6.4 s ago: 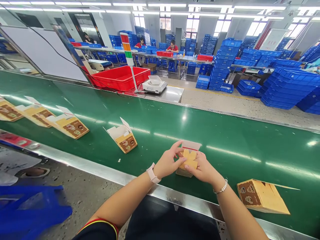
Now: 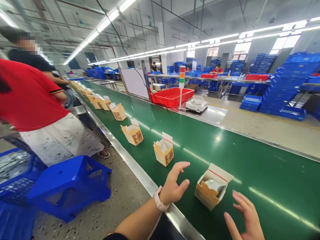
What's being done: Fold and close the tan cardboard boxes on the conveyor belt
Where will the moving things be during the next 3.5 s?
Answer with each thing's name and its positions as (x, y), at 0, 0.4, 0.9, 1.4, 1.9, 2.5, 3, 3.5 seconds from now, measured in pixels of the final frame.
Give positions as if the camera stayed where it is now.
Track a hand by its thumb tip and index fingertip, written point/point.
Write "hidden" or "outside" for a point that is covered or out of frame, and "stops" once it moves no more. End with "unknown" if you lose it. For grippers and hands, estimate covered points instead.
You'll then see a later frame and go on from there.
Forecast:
tan cardboard box: (211, 189) (212, 198) (222, 205) (236, 215) (227, 223) outside outside outside
tan cardboard box: (163, 152) (163, 152) (163, 152) (163, 152) (163, 152) (163, 152) (204, 185) (213, 191)
left hand: (187, 180)/(189, 164) (208, 212)/(221, 191) (228, 211)/(229, 199) (240, 235)/(238, 213) outside/(225, 215) (183, 200)/(177, 178) (208, 196)/(212, 182) (217, 186)/(213, 170)
right hand: (227, 212)/(229, 195) (212, 207)/(217, 184) (229, 200)/(221, 197) (237, 214)/(233, 198) (226, 239)/(242, 208) outside (204, 203)/(205, 184) unknown

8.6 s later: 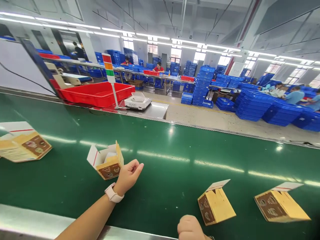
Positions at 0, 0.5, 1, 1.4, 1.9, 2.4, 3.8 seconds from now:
tan cardboard box: (109, 163) (109, 163) (109, 163) (109, 163) (151, 165) (159, 169) (177, 181)
left hand: (144, 164)/(135, 173) (143, 164)/(135, 173) (148, 175)/(138, 185) (120, 166)/(116, 167) (145, 163)/(137, 146) (157, 169)/(146, 146) (173, 171)/(171, 171)
right hand: outside outside outside (181, 232)/(187, 231) (175, 216)/(184, 222) (163, 200)/(165, 196) (177, 169)/(175, 173)

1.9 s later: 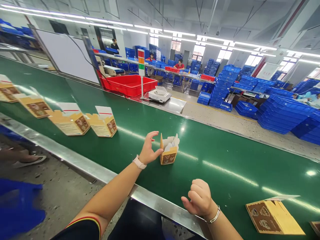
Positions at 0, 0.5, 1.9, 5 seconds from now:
tan cardboard box: (169, 151) (174, 157) (190, 169) (264, 216)
left hand: (163, 149)/(158, 134) (171, 158)/(165, 136) (186, 162)/(184, 162) (212, 213)/(205, 216)
right hand: (186, 197)/(193, 205) (175, 184)/(177, 181) (190, 161)/(187, 165) unknown

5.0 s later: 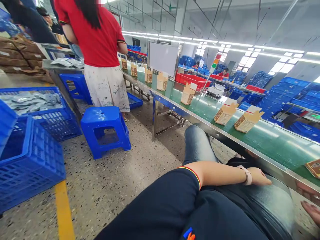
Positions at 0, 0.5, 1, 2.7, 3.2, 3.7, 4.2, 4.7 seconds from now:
tan cardboard box: (247, 121) (247, 121) (247, 121) (247, 121) (247, 121) (247, 121) (303, 182) (260, 157)
tan cardboard box: (225, 113) (225, 113) (225, 113) (225, 113) (225, 113) (225, 113) (285, 143) (276, 131)
left hand: (270, 184)/(266, 181) (252, 191)/(251, 191) (258, 200)/(260, 198) unknown

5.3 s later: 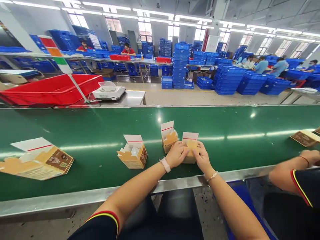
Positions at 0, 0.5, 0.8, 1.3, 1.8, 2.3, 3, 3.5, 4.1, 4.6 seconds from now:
tan cardboard box: (190, 149) (196, 152) (201, 153) (228, 143) (253, 136) stops
tan cardboard box: (170, 139) (170, 139) (180, 141) (195, 145) (201, 151) (208, 150) (236, 142) stops
tan cardboard box: (134, 155) (134, 155) (134, 155) (134, 155) (134, 155) (134, 155) (191, 149) (198, 150) (201, 145) (201, 145)
tan cardboard box: (41, 162) (41, 162) (41, 162) (41, 162) (41, 162) (41, 162) (41, 162) (41, 162) (41, 162) (149, 155)
left hand: (189, 151)/(188, 152) (199, 146)/(193, 141) (192, 150)/(185, 146) (191, 145)/(189, 134) (197, 144)/(196, 147) (205, 148)/(201, 140) (189, 149)/(187, 149) (199, 148)/(195, 142) (127, 169)/(121, 167) (149, 161)/(154, 158)
right hand: (192, 150)/(192, 149) (197, 145)/(200, 142) (197, 154)/(205, 148) (208, 146)/(215, 136) (200, 146)/(199, 147) (208, 144)/(212, 143) (191, 148)/(191, 150) (200, 147)/(203, 145) (210, 143)/(219, 139) (148, 161)/(151, 163)

